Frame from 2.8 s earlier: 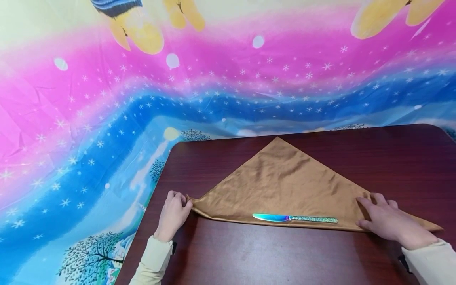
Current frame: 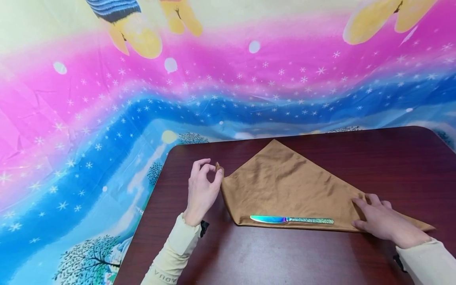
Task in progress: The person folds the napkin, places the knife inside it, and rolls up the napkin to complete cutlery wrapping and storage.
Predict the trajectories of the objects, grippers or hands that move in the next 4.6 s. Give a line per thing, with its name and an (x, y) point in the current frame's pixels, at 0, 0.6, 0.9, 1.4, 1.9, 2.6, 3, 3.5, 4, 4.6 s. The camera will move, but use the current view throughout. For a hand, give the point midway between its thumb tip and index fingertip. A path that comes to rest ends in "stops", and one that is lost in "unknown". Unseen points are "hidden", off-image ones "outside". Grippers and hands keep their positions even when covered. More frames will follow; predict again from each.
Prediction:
golden brown cloth napkin: (291, 191) (293, 191) (295, 191) (297, 192) (300, 192) stops
left hand: (221, 173) (235, 170) (242, 169) (260, 169) (274, 171) (287, 173) (298, 177) (312, 190) (318, 199) (327, 212)

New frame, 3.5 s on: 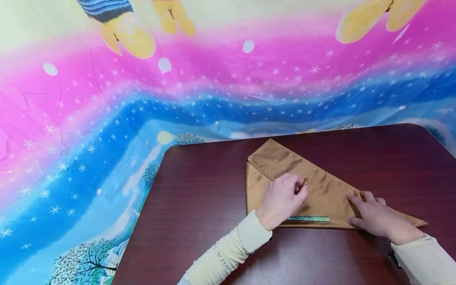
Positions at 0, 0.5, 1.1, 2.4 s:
left hand: (307, 188) (314, 198) (322, 210) (290, 224)

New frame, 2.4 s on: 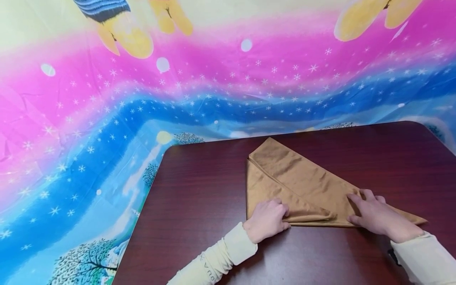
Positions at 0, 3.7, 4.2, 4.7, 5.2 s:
left hand: (290, 222) (262, 226) stops

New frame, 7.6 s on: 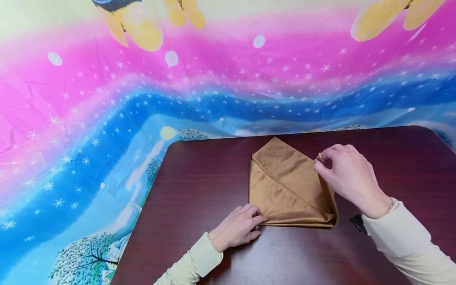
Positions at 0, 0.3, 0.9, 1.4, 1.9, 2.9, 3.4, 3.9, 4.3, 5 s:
left hand: (266, 227) (266, 228) (265, 229) (262, 223) (256, 213) (258, 214) (254, 216) (253, 217) (254, 220) (255, 228)
right hand: (322, 164) (311, 166) (288, 177) (273, 191) (266, 205) (262, 222) (275, 217) (317, 218) (318, 221) (312, 221)

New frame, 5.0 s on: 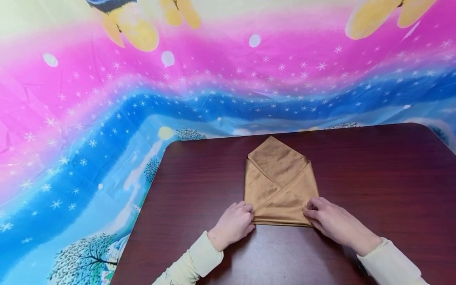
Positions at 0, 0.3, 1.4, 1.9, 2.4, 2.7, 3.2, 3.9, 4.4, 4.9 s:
left hand: (253, 226) (253, 224) (248, 218) (249, 213) (249, 212) (248, 216) (248, 218) (248, 214) (252, 215) (257, 222)
right hand: (310, 219) (313, 224) (321, 218) (325, 215) (323, 213) (320, 215) (319, 216) (319, 214) (316, 213) (314, 215)

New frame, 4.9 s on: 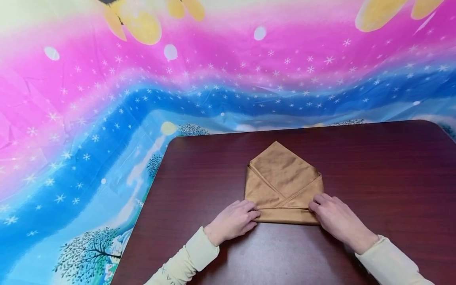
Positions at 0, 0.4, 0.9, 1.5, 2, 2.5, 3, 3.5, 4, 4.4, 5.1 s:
left hand: (260, 220) (257, 219) (254, 217) (251, 208) (249, 202) (248, 199) (248, 199) (249, 201) (249, 204) (249, 205) (255, 214)
right hand: (318, 213) (319, 223) (322, 221) (323, 215) (323, 212) (323, 205) (323, 203) (324, 205) (325, 208) (326, 207) (324, 217)

